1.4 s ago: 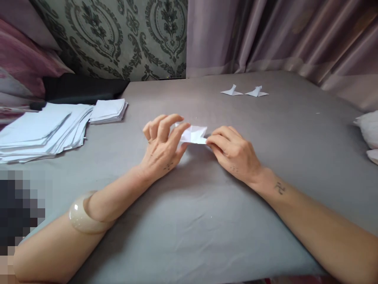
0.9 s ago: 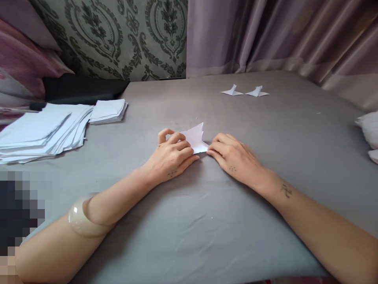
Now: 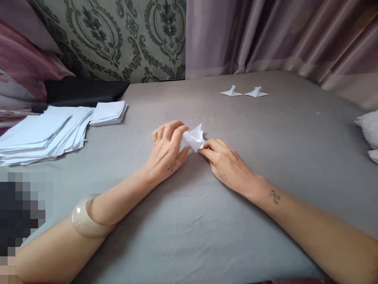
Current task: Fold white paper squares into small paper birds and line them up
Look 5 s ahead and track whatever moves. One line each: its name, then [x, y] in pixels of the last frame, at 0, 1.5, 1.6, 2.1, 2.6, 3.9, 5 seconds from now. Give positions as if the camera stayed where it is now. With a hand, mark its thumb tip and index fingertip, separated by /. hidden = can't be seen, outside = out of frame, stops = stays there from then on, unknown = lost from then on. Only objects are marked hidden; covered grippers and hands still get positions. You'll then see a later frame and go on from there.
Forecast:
white folded origami paper: [194, 140] [197, 140] [197, 140] [203, 148] [188, 132] [196, 142] [196, 146]
left hand: [186, 146]/[189, 135] [190, 148]/[195, 142] [188, 147]/[197, 138] [196, 145]/[199, 149] [178, 127]/[183, 133] [191, 145]/[192, 140] [194, 147]/[193, 146]
right hand: [208, 154]/[196, 155] [209, 149]/[209, 153] [209, 150]/[208, 154] [217, 131]/[211, 132] [204, 143]/[209, 134] [205, 142]/[203, 136] [199, 148]/[199, 146]

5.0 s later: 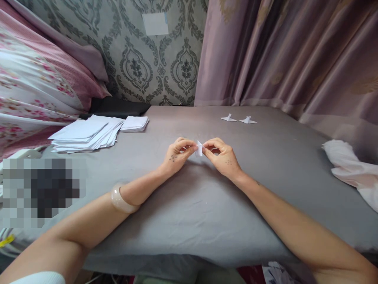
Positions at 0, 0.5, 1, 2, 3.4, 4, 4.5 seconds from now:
left hand: [198, 149]/[198, 149] [201, 152]/[198, 152] [199, 148]/[195, 149] [201, 152]/[194, 151] [200, 149]/[199, 152] [199, 152]/[202, 156] [201, 151]/[201, 155]
right hand: [202, 149]/[202, 149] [202, 153]/[200, 153] [199, 153]/[200, 151] [202, 147]/[201, 144] [210, 140]/[204, 145] [203, 148]/[200, 147] [212, 136]/[203, 147]

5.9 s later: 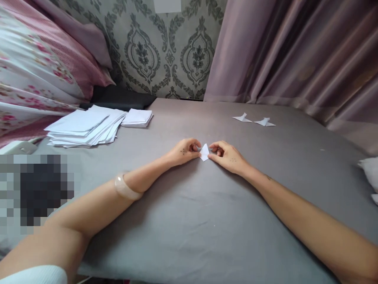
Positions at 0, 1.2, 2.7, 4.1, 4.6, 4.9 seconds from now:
left hand: [201, 154]/[202, 150] [199, 154]/[199, 156] [193, 158]/[198, 162] [203, 154]/[200, 152] [203, 158]/[201, 150] [206, 158]/[202, 155]
right hand: [209, 155]/[209, 148] [210, 156]/[209, 158] [215, 161]/[207, 161] [220, 154]/[213, 156] [212, 154]/[210, 147] [209, 154]/[209, 145]

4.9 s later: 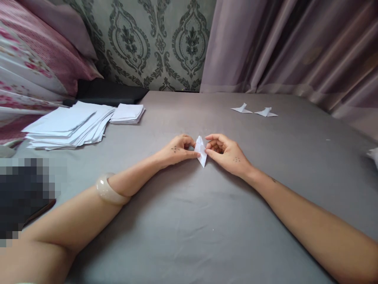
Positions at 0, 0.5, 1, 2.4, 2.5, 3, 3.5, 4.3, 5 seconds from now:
white folded origami paper: [201, 151] [204, 139] [203, 152] [200, 158] stops
left hand: [203, 154]/[198, 152] [204, 145]/[198, 141] [198, 149]/[196, 154] [197, 152]/[194, 157] [198, 153]/[193, 157] [198, 153]/[194, 157] [195, 148]/[194, 155] [199, 155]/[203, 160] [189, 157]/[199, 163]
right hand: [207, 150]/[206, 140] [207, 147]/[206, 143] [212, 149]/[206, 152] [205, 154]/[211, 161] [205, 154]/[211, 161] [207, 154]/[212, 163] [207, 155]/[211, 161] [207, 155]/[209, 157] [212, 162]/[203, 162]

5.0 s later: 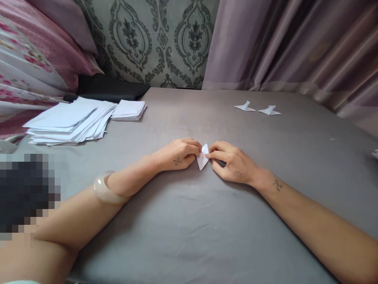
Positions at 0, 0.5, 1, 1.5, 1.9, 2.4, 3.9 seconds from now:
white folded origami paper: [203, 157] [203, 156] [205, 143] [200, 135] [198, 131] [195, 126] [203, 137]
left hand: [192, 154]/[202, 161] [203, 156]/[199, 153] [207, 141]/[201, 141] [202, 132]/[203, 132] [198, 129]/[199, 132] [196, 128]/[199, 128] [203, 138]/[202, 138]
right hand: [214, 160]/[206, 160] [212, 159]/[213, 165] [217, 135]/[211, 136] [204, 131]/[204, 133] [208, 133]/[207, 129] [206, 139]/[200, 128] [203, 137]/[204, 136]

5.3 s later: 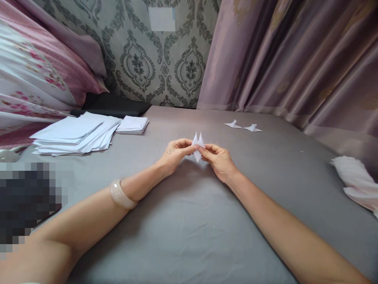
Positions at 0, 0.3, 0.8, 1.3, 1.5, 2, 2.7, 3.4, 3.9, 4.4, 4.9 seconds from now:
white folded origami paper: [198, 148] [197, 147] [199, 151] [200, 153] [201, 155] [202, 158] [202, 159] [198, 152] [195, 159] stops
left hand: [199, 146]/[198, 148] [200, 146]/[199, 147] [204, 149]/[204, 150] [205, 152]/[204, 153] [206, 154]/[204, 155] [205, 152]/[205, 157] [206, 153]/[204, 158] [196, 149]/[195, 143] [194, 155]/[193, 151] [191, 160]/[197, 163] [192, 161]/[193, 163]
right hand: [200, 148]/[199, 147] [200, 149]/[199, 147] [202, 146]/[200, 147] [204, 143]/[201, 144] [203, 145]/[201, 146] [203, 145]/[204, 150] [204, 143]/[199, 150] [202, 150]/[201, 153] [199, 158]/[201, 156] [202, 163]/[197, 162] [200, 163]/[198, 165]

